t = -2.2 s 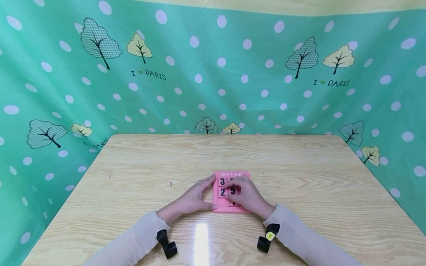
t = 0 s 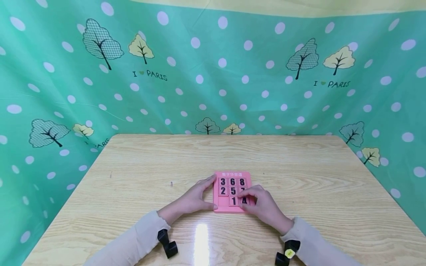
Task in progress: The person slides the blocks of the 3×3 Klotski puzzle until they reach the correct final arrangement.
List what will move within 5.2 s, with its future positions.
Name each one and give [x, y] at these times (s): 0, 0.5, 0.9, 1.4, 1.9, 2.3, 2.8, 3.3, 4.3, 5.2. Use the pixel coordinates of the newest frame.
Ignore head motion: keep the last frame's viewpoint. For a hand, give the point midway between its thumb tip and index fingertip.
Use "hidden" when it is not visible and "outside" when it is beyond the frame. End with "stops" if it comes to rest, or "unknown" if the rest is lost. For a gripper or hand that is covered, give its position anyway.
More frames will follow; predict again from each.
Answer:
pink number 1 tile: [234, 201] [231, 201] [226, 201] stops
pink number 4 tile: [244, 201] [244, 201] [244, 201] [244, 201] [244, 201] [244, 201] [244, 201] [241, 201] [233, 201] [233, 201]
right hand: [236, 204] [233, 204] [228, 204] [226, 203] [240, 203] [245, 204] [247, 203] [243, 205] [237, 203] [245, 195]

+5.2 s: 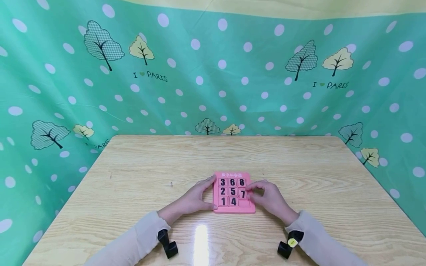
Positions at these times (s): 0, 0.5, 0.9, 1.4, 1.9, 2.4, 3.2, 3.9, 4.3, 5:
pink number 8 tile: [242, 183] [242, 183] [242, 183] [242, 183] [242, 182] [242, 184] [243, 189] [244, 192] stops
right hand: [245, 195] [245, 202] [245, 192] [244, 182] [243, 183] [243, 186] [244, 190] [244, 193] [244, 189] [233, 183]

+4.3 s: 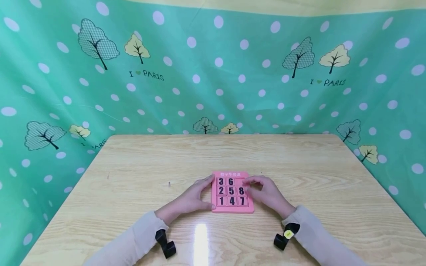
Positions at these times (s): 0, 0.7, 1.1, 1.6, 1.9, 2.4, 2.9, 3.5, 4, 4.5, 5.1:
pink number 6 tile: [230, 182] [230, 182] [230, 181] [230, 181] [230, 181] [231, 181] [238, 181] [240, 181] hidden hidden hidden
right hand: [242, 187] [230, 182] [225, 181] [223, 182] [223, 182] [224, 182] [231, 182] [232, 181] [218, 182] [213, 182] [213, 182]

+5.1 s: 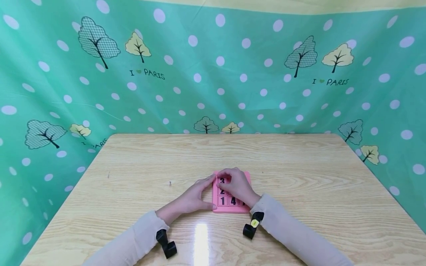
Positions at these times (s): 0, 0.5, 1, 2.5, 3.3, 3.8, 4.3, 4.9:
pink number 2 tile: [222, 191] [222, 191] [222, 191] [222, 191] [222, 184] stops
pink number 3 tile: [222, 181] [224, 181] [231, 181] stops
right hand: [214, 182] [217, 181] [223, 182] [223, 191] [223, 185] [223, 182] [223, 187] [223, 202]

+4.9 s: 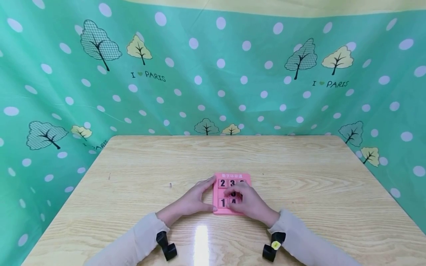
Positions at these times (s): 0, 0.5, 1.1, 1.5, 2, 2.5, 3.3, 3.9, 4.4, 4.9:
pink number 1 tile: [223, 202] [223, 202] [223, 195] stops
right hand: [223, 203] [223, 204] [223, 196] [222, 193] [223, 194] [235, 201] [237, 205] [235, 205] [232, 205] [228, 205]

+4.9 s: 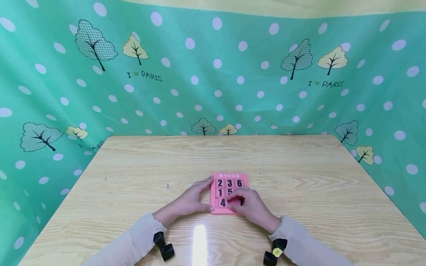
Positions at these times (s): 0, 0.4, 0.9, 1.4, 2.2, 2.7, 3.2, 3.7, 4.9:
pink number 7 tile: [242, 202] [242, 202] [242, 202] [242, 202] [241, 203] [241, 203] [237, 203] [231, 203] [230, 203]
right hand: [225, 205] [224, 206] [222, 205] [233, 204] [244, 204] [244, 205] [240, 206] [234, 206] [242, 194]

